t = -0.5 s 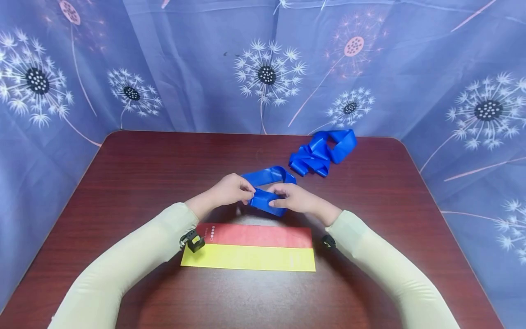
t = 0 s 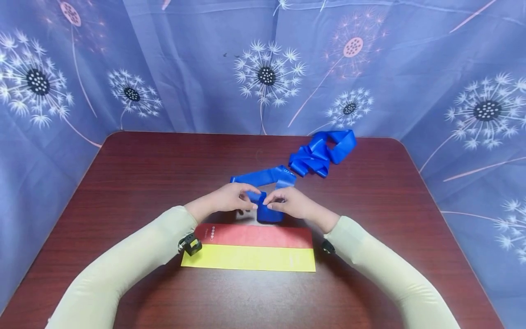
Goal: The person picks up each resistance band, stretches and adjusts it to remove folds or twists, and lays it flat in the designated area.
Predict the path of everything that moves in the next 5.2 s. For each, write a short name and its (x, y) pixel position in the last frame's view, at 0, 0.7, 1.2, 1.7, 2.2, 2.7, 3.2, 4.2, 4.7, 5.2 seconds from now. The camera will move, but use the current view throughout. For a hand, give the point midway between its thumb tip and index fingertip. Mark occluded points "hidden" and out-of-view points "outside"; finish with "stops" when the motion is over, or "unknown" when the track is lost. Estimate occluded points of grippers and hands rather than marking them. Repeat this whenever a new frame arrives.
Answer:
blue resistance band: (267, 192) (266, 188) (252, 182) (254, 184) (248, 183) (251, 185) (253, 191) (253, 199) stops
left hand: (261, 201) (245, 203) (217, 187) (209, 174) (202, 166) (203, 174) (206, 178) (207, 191) (203, 191) (199, 194)
right hand: (269, 206) (291, 166) (300, 171) (304, 185) (304, 195) (308, 184) (305, 191) (307, 201) (307, 200) (313, 204)

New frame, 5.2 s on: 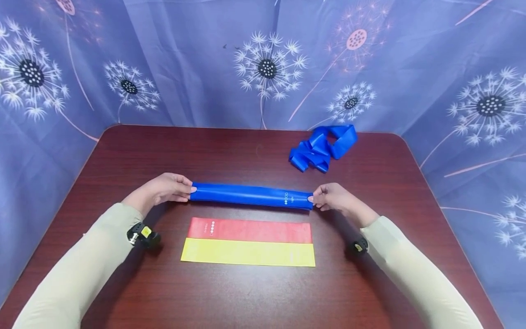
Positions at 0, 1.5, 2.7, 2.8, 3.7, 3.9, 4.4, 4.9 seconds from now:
blue resistance band: (251, 196) (251, 211) stops
left hand: (198, 189) (200, 207) (200, 207) (199, 207) (198, 189) (197, 187) (201, 178) (209, 167)
right hand: (313, 200) (312, 213) (312, 214) (313, 213) (326, 177) (329, 173) (334, 165) (339, 155)

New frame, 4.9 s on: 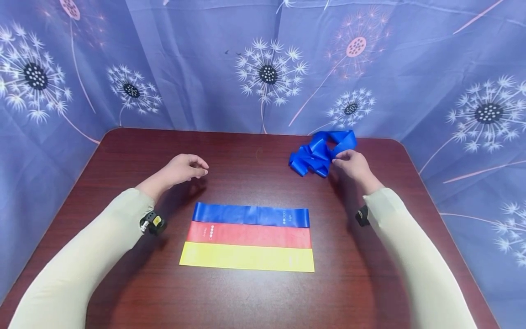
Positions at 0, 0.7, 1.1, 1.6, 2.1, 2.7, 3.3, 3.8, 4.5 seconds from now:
blue resistance band: (334, 143) (332, 142) (325, 143) (321, 131) (290, 123) (303, 133) (299, 149) (294, 156) (275, 161)
left hand: (209, 170) (230, 161) (241, 149) (251, 134) (266, 125) (285, 140) (290, 163) (270, 170) (261, 157)
right hand: (339, 159) (338, 152) (342, 132) (335, 106) (322, 83) (313, 88) (310, 94) (324, 107) (318, 133)

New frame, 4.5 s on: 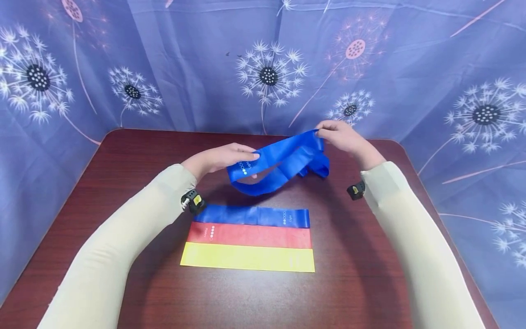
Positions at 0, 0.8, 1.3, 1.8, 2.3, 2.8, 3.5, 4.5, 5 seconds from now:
blue resistance band: (275, 162) (267, 166) (268, 162) (273, 142) (260, 147) (263, 155) (257, 172) (255, 186) (254, 187)
left hand: (262, 157) (273, 143) (276, 134) (268, 111) (229, 105) (214, 132) (208, 167) (209, 181) (205, 181)
right hand: (318, 134) (285, 142) (280, 134) (269, 162) (291, 182) (312, 172) (312, 169) (307, 186) (311, 193)

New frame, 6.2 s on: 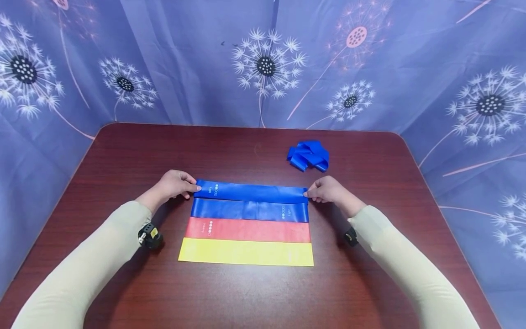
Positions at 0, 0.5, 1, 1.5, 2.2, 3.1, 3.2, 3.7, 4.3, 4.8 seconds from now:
left hand: (200, 187) (200, 189) (200, 190) (200, 190) (198, 189) (197, 170) (199, 169) (210, 162) (223, 155) (223, 153)
right hand: (310, 196) (309, 197) (309, 197) (309, 196) (311, 192) (323, 167) (325, 162) (323, 149) (317, 146) (329, 139)

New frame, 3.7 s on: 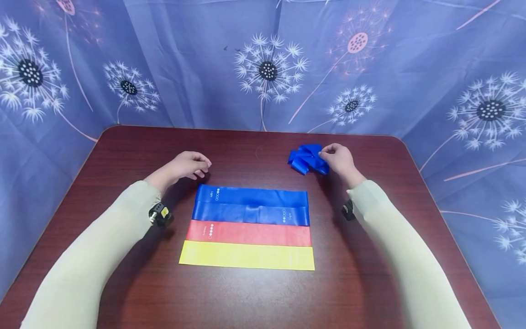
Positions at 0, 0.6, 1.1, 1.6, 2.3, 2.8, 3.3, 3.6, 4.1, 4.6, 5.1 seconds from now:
blue resistance band: (308, 159) (307, 160) (310, 158) (313, 140) (288, 144) (270, 152) (284, 128) (294, 124) (280, 135) (278, 140) (267, 146)
left hand: (212, 165) (225, 158) (225, 155) (236, 146) (280, 128) (279, 133) (280, 152) (264, 158) (229, 138) (224, 147) (214, 132)
right hand: (324, 153) (318, 149) (330, 142) (331, 111) (295, 111) (288, 119) (317, 83) (344, 81) (342, 119) (338, 129) (326, 138)

